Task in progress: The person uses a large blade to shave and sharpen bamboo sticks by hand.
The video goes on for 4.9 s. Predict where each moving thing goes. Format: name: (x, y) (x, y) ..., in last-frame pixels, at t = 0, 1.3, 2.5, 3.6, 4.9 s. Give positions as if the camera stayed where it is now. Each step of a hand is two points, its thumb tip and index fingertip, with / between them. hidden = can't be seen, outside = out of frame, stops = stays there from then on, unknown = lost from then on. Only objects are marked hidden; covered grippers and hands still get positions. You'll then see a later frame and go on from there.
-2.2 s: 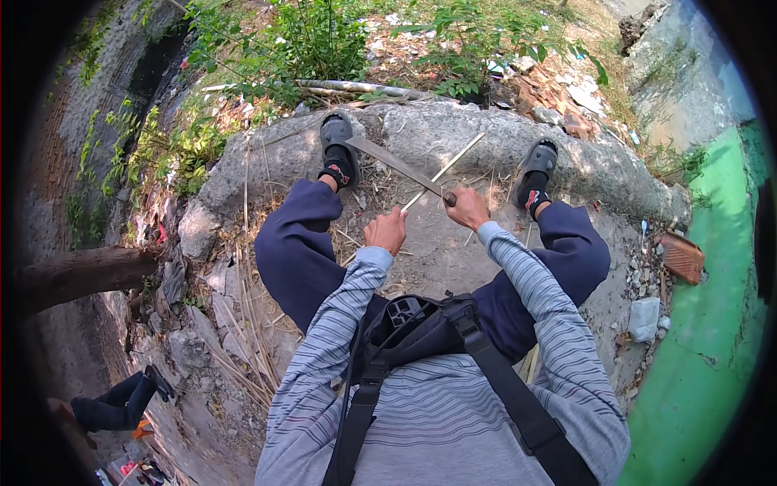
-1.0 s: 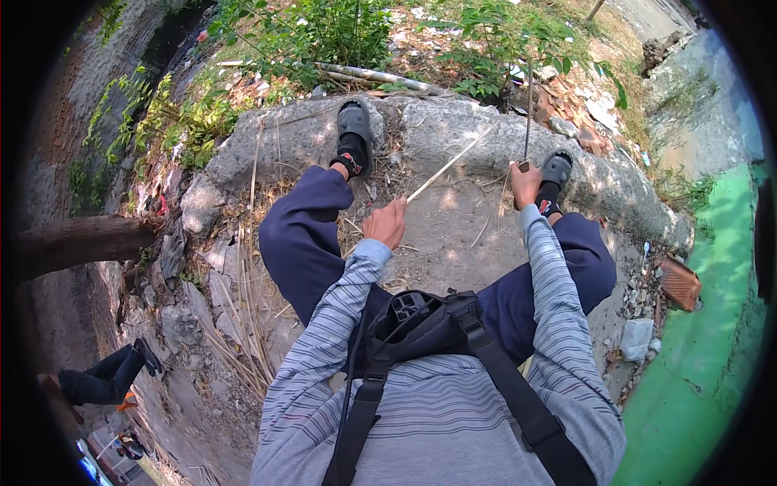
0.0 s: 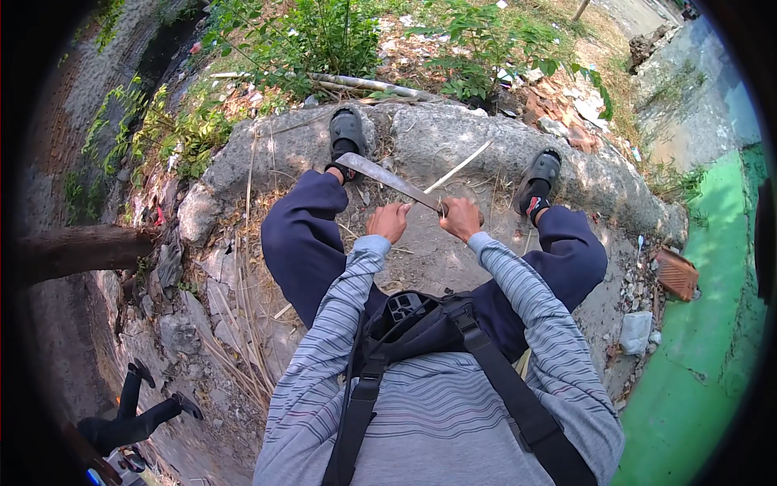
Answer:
large machete with brown handle: (398, 185) (396, 188) (423, 172) (437, 185) (400, 176)
thin pale bamboo stick: (403, 210) (401, 217) (388, 225) (358, 243) (387, 223)
left hand: (406, 205)/(402, 210) (406, 211)/(402, 214) (400, 216)/(395, 219) (374, 237)/(370, 245) (397, 218)/(391, 225)
right hand: (444, 213)/(446, 210) (443, 217)/(444, 215) (461, 209)/(463, 206) (466, 221)/(469, 216) (437, 217)/(443, 218)

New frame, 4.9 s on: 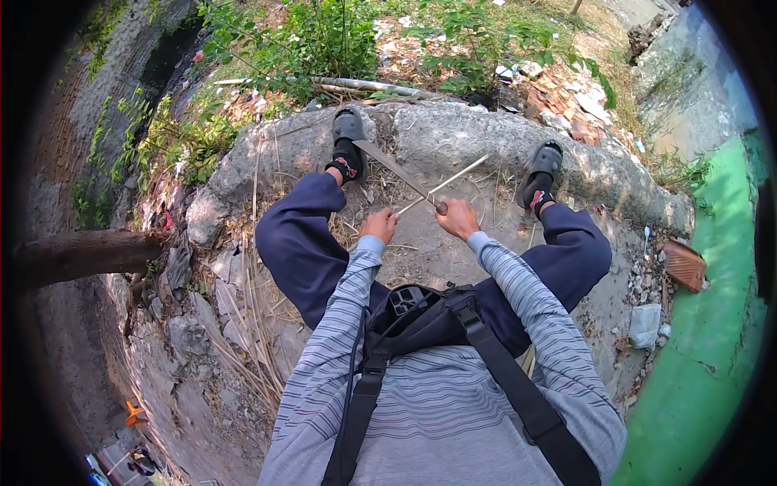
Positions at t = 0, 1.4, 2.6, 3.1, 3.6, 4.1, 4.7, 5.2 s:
large machete with brown handle: (399, 173) (394, 187) (430, 197) (444, 150) (450, 158) (456, 204) (465, 206) (464, 215)
thin pale bamboo stick: (388, 220) (398, 223) (417, 226) (430, 178) (381, 205) (362, 222) (395, 236) (374, 235)
left hand: (398, 215)/(392, 221) (413, 214)/(406, 221) (425, 225)/(423, 222) (441, 176)/(439, 175) (412, 187)/(410, 189) (405, 207)/(402, 209) (431, 217)/(430, 220) (414, 216)/(412, 218)
right hand: (437, 211)/(444, 213) (427, 224)/(434, 223) (440, 233)/(447, 234) (455, 202)/(463, 207) (445, 208)/(452, 216) (443, 207)/(448, 219) (457, 210)/(472, 202) (454, 223)/(463, 210)

